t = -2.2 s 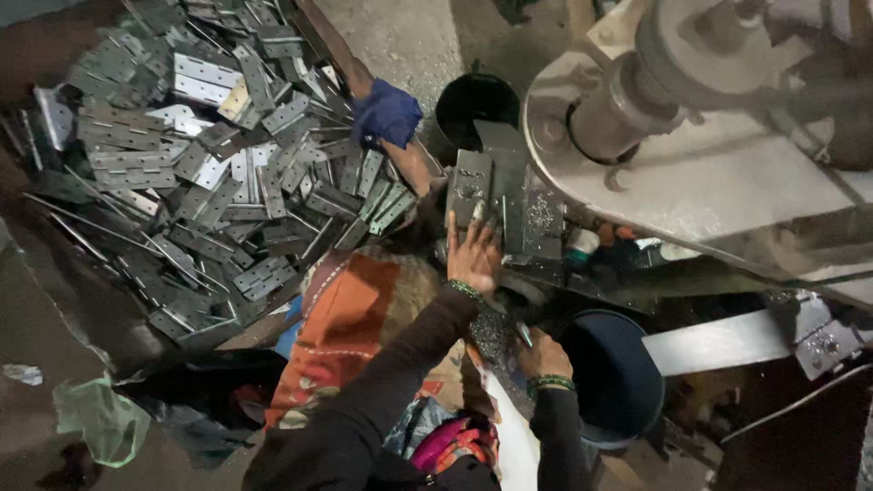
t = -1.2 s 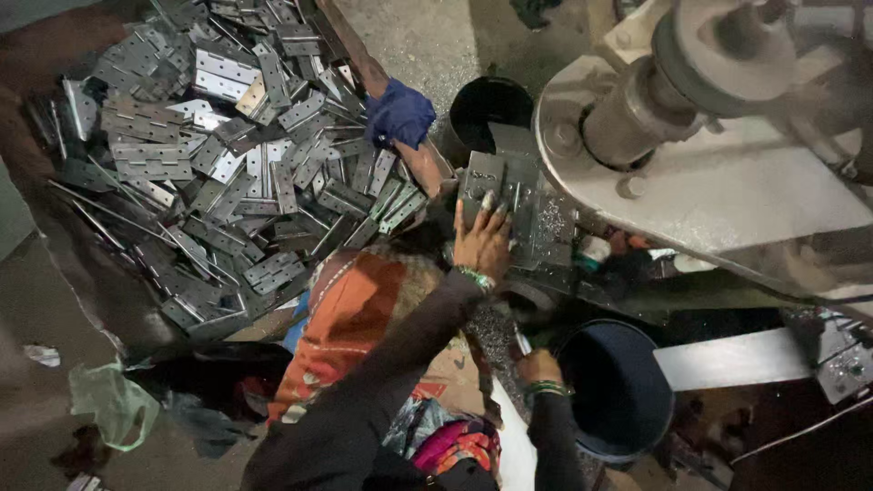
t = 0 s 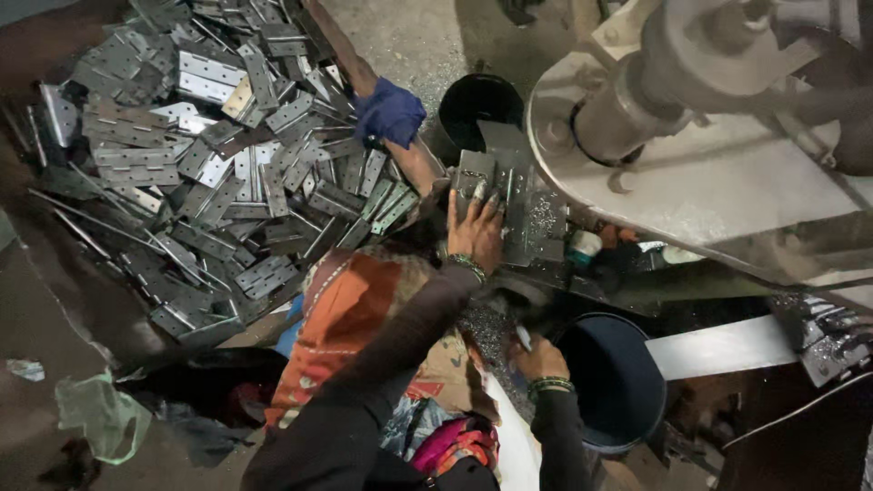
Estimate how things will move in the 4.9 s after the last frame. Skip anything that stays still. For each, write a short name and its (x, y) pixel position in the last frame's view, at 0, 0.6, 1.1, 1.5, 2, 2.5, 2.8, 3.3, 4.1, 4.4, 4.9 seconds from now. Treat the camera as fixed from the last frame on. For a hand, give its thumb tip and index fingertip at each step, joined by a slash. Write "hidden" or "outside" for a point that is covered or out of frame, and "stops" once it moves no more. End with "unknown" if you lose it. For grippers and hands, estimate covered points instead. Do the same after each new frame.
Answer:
steel butt hinge: hidden hidden hidden hidden hidden (265, 186) (355, 181) (495, 217) (516, 229) (504, 274) (498, 235)
metal machine lever handle: (524, 337) (522, 339) (518, 336) (532, 329) (543, 329) (540, 331) (531, 330) (521, 330) stops
left hand: (496, 234)/(500, 207) (495, 233)/(498, 208) (499, 229)/(500, 215) (488, 234)/(497, 213) (299, 196)/(276, 167) (276, 190)/(260, 178) (353, 190)/(339, 175) (499, 239)/(493, 210) (512, 257)/(523, 234) (502, 302)/(518, 278) (501, 263)/(505, 236)
right hand: (514, 344)/(528, 347) (512, 345)/(529, 354) (503, 345)/(521, 352) (520, 340)/(534, 339) (528, 337)/(544, 336) (526, 337)/(541, 337) (519, 339)/(532, 337) (512, 337)/(526, 334) (509, 339)/(521, 338) stops

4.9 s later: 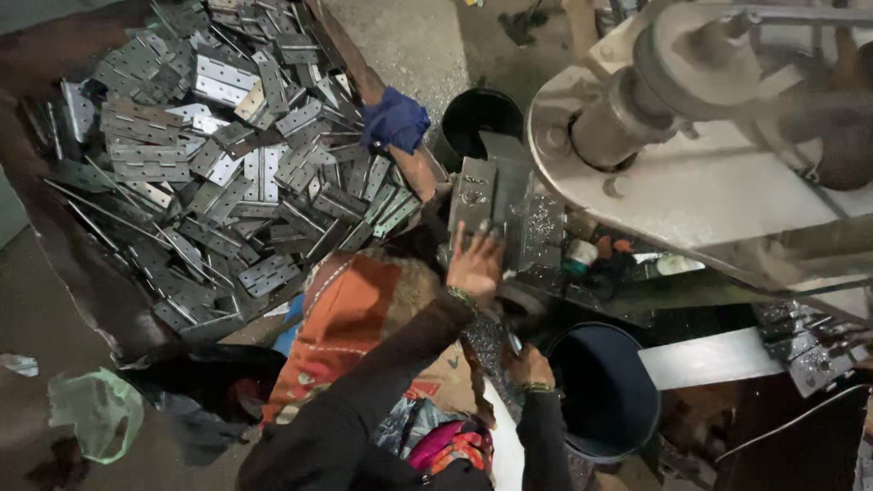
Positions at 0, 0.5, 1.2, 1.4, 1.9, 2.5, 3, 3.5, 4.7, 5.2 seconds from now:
steel butt hinge: (496, 243) (509, 235) (502, 227) (504, 216) (507, 207) (509, 199) (506, 196) (510, 187) (496, 235) (498, 214)
left hand: (498, 269)/(503, 244) (499, 252)/(499, 225) (490, 268)/(495, 239) (501, 255)/(499, 227) (498, 245)/(500, 220) (501, 238)/(504, 207) (503, 235)/(499, 214) (500, 220)/(502, 196) (485, 261)/(503, 240) (500, 244)/(496, 245)
right hand: (504, 350)/(519, 351) (500, 354)/(517, 365) (489, 352)/(507, 364) (507, 354)/(523, 358) (508, 352)/(521, 358) (510, 353)/(527, 360) (504, 357)/(521, 363) (505, 357)/(516, 366) (504, 339)/(518, 338) (501, 339)/(516, 339)

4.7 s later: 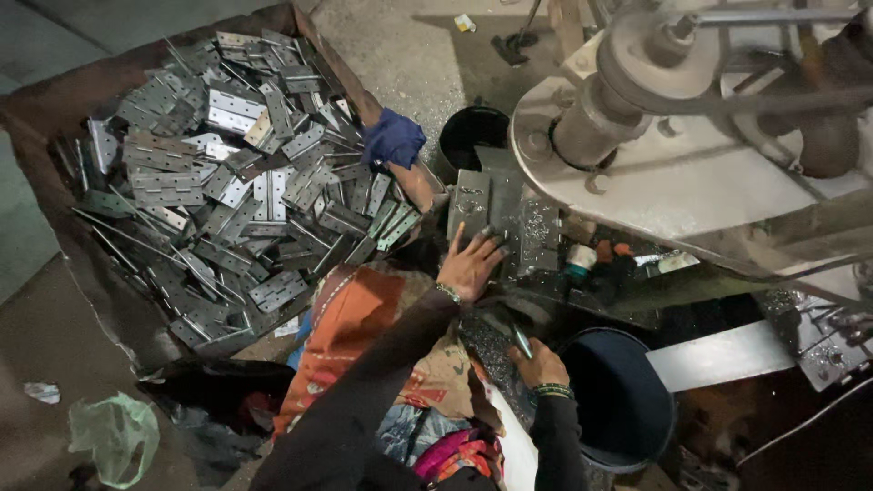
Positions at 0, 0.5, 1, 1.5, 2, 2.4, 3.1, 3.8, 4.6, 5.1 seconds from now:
steel butt hinge: (496, 245) (497, 226) (501, 240) (500, 238) (502, 233) (505, 221) (507, 209) (506, 205) (498, 192) hidden
metal machine lever handle: (522, 342) (519, 343) (527, 342) (523, 355) (514, 358) (515, 359) (523, 359) (528, 357) (537, 346) (546, 350)
left hand: (487, 271)/(503, 250) (501, 254)/(498, 256) (504, 261)/(498, 236) (491, 265)/(496, 238) (493, 265)/(495, 242) (499, 253)/(498, 228) (498, 258)/(496, 232) (497, 248)/(498, 227) (512, 229)/(510, 208) (343, 203)/(346, 188)
right hand: (511, 349)/(525, 348) (508, 349)/(524, 350) (517, 347)/(532, 350) (512, 359)/(525, 364) (501, 365)/(516, 376) (504, 367)/(516, 374) (515, 365)/(532, 375) (520, 366)/(534, 372) (525, 357)/(539, 358) (531, 358)/(547, 361)

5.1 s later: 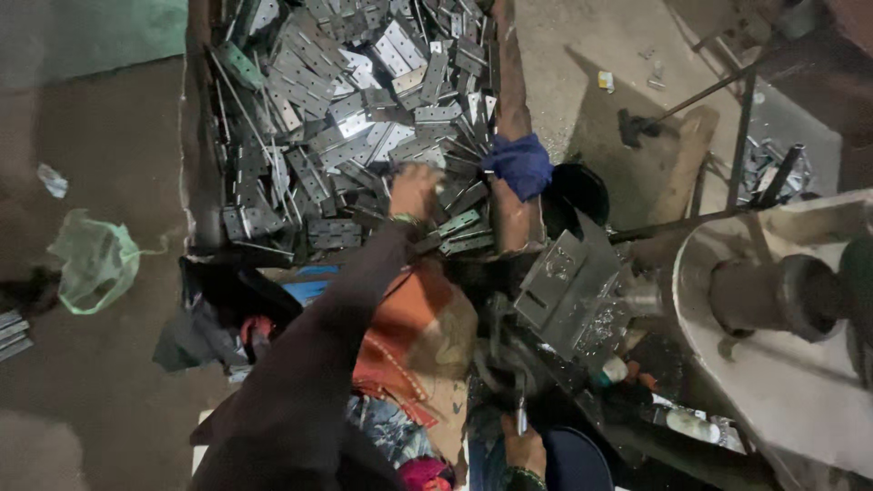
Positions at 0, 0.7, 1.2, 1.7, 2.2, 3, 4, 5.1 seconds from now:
steel butt hinge: hidden (425, 156) (517, 257) (556, 296) (548, 299) (553, 307) (554, 292) (569, 293)
metal machine lever handle: (521, 417) (513, 411) (500, 404) (498, 406) (496, 407) (515, 407) (486, 399) (487, 410)
left hand: (436, 184)/(447, 173) (430, 148)/(426, 142) (509, 260)/(513, 245) (559, 310)/(556, 285) (527, 308)/(537, 282) (535, 332)/(546, 308) (533, 319)/(546, 294) (540, 320)/(554, 299)
right hand: (505, 417)/(516, 426) (499, 413)/(509, 422) (491, 407)/(500, 412) (488, 406)/(496, 416) (488, 407)/(496, 416) (504, 412)/(514, 413) (472, 395)/(479, 414) (474, 403)/(478, 426)

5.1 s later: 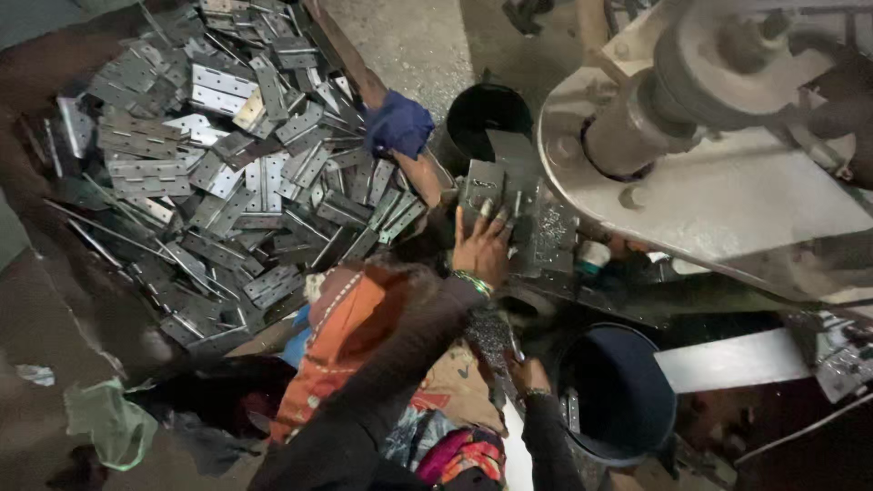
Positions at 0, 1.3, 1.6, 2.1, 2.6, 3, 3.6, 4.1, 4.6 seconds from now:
steel butt hinge: (517, 211) (514, 194) (506, 195) (500, 240) (507, 226) (518, 237) (508, 239) (506, 232) (510, 220)
left hand: (505, 250)/(508, 224) (507, 231)/(509, 205) (506, 219)/(505, 198) (497, 278)/(505, 244) (503, 245)/(498, 234) (526, 271)/(529, 246) (510, 266)/(504, 233) (502, 272)/(502, 241) (505, 255)/(507, 226)
right hand: (502, 351)/(517, 368) (517, 355)/(534, 368) (495, 360)/(509, 370) (512, 349)/(527, 349) (516, 350)/(531, 348) (523, 360)/(536, 356) (505, 364)/(525, 367) (509, 358)/(524, 359) (515, 358)/(529, 360)

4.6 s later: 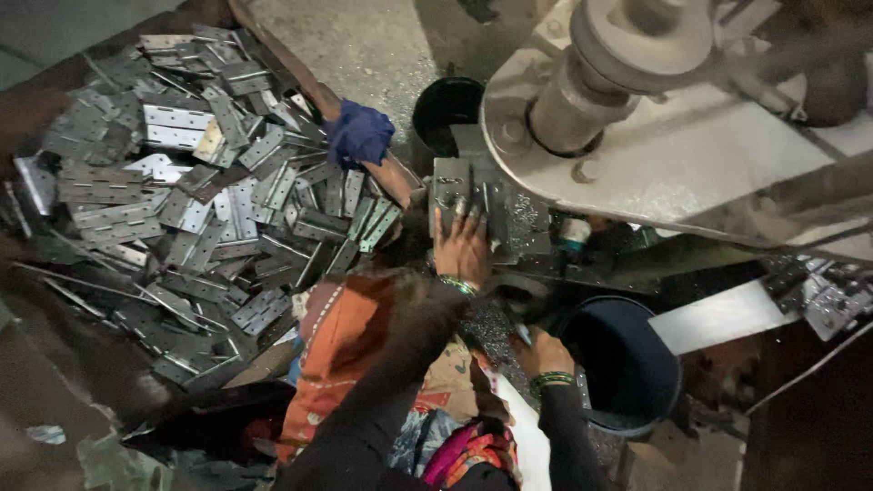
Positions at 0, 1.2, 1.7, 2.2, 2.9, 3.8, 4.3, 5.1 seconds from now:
steel butt hinge: (486, 209) (484, 177) (488, 175) (485, 157) hidden hidden hidden hidden
steel butt hinge: hidden hidden hidden hidden hidden (254, 201) (493, 230) (488, 225)
metal machine lever handle: (524, 334) (516, 340) (528, 330) (531, 331) (543, 325) (526, 319) (523, 330) (517, 334)
left hand: (486, 244)/(484, 215) (487, 221)/(483, 197) (489, 236)/(486, 212) (488, 215)/(487, 190) (301, 216)/(286, 198) (273, 215)/(251, 200) (496, 260)/(499, 238) (485, 256)/(480, 226)
right hand: (515, 344)/(530, 344) (510, 348)/(530, 350) (521, 345)/(535, 344) (521, 342)/(540, 346) (530, 329)/(550, 332) (516, 324)/(529, 318) (517, 337)/(531, 335) (507, 340)/(527, 350)

